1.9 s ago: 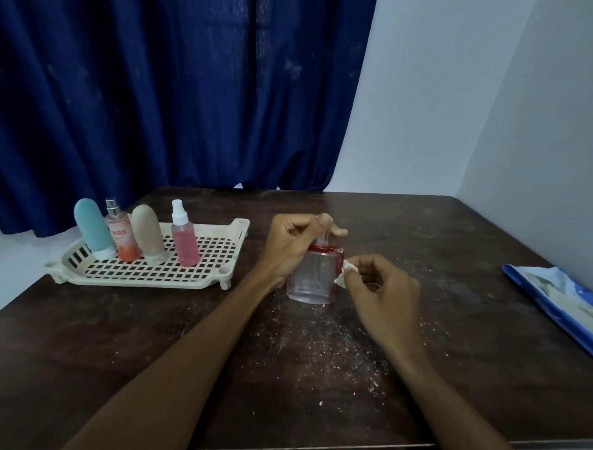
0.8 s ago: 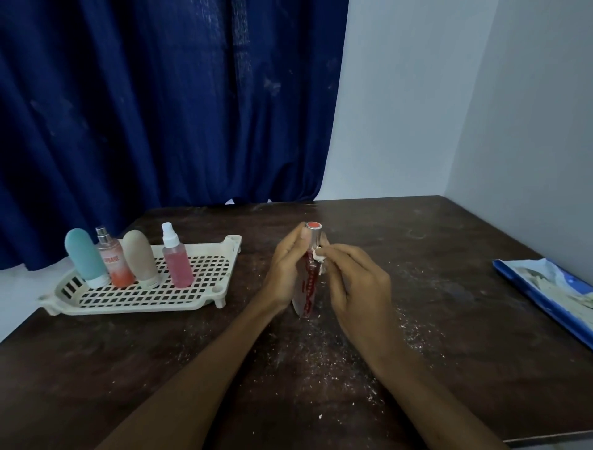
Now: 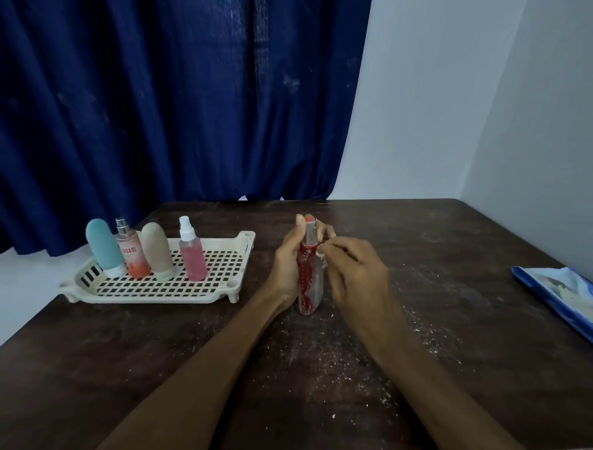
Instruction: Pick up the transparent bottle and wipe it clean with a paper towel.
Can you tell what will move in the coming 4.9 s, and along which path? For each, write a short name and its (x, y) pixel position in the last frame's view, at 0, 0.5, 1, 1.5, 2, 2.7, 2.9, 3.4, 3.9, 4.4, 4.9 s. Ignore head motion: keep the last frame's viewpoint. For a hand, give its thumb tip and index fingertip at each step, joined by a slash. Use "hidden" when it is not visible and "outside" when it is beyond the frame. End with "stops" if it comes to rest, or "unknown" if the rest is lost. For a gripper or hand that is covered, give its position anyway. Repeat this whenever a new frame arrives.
crumpled white paper towel: (321, 252) (315, 256) (328, 253) (328, 257) (321, 250) (317, 274) (311, 260) (311, 269) (310, 284) (336, 289) (333, 287)
left hand: (306, 212)/(330, 239) (323, 226)/(332, 238) (319, 224)/(336, 212) (315, 222)/(343, 246) (308, 223)/(340, 247) (311, 223)/(344, 250) (310, 222)/(340, 251) (305, 223)/(335, 252) (307, 222)/(335, 252) (308, 223)/(336, 250) (315, 223)/(333, 245)
right hand: (328, 262)/(322, 245) (324, 263)/(319, 246) (338, 256)/(332, 239) (333, 266)/(327, 250) (326, 264)/(317, 251) (325, 291)/(318, 276) (320, 275)/(309, 261) (317, 286)/(308, 275) (318, 304)/(307, 288) (341, 295)/(332, 283) (338, 293)/(330, 282)

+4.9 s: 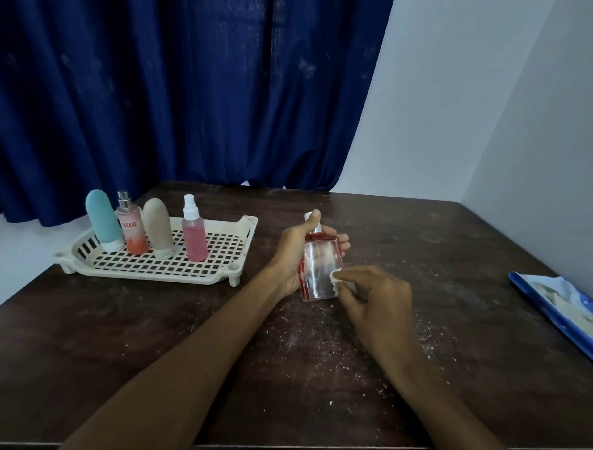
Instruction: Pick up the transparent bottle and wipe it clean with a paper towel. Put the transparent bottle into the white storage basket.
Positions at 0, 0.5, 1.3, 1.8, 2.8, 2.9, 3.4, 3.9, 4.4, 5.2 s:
transparent perfume bottle with red edges: (319, 263) (324, 265) (313, 247) (308, 242) (312, 250) (314, 252) (318, 257) (316, 244) (305, 241) (221, 229)
crumpled white paper towel: (336, 278) (349, 274) (357, 254) (333, 265) (341, 254) (342, 266) (344, 267) (346, 267) (343, 275) (341, 275)
left hand: (322, 213)/(338, 237) (320, 212)/(341, 238) (286, 200)/(313, 212) (271, 203)/(297, 209) (318, 202)/(323, 218) (322, 207)/(327, 223) (332, 216)/(334, 223) (334, 249)/(322, 236) (309, 255)/(297, 251) (226, 240)/(200, 228)
right hand: (341, 285)/(334, 273) (353, 272)/(346, 263) (359, 253)/(358, 243) (330, 266)/(331, 262) (344, 247)/(338, 239) (346, 259)/(341, 252) (350, 263)/(341, 255) (349, 262)/(345, 257) (349, 272)/(345, 265) (346, 273)/(343, 266)

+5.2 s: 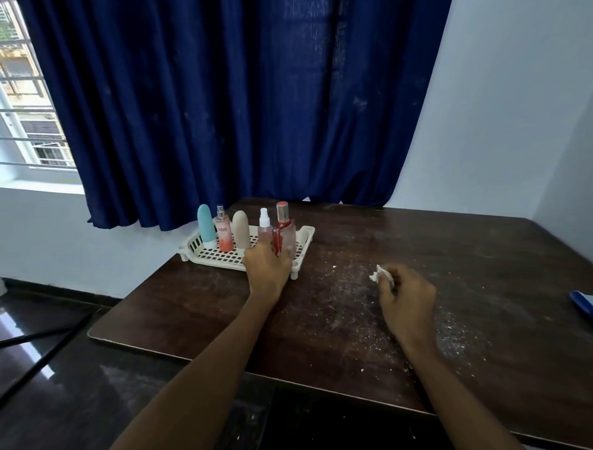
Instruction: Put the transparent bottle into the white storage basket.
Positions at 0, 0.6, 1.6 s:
crumpled white paper towel: (381, 276) (384, 271) outside
left hand: (289, 242)/(270, 233) (284, 247)/(277, 243) outside
right hand: (385, 274)/(383, 268) (385, 268)/(385, 264) outside

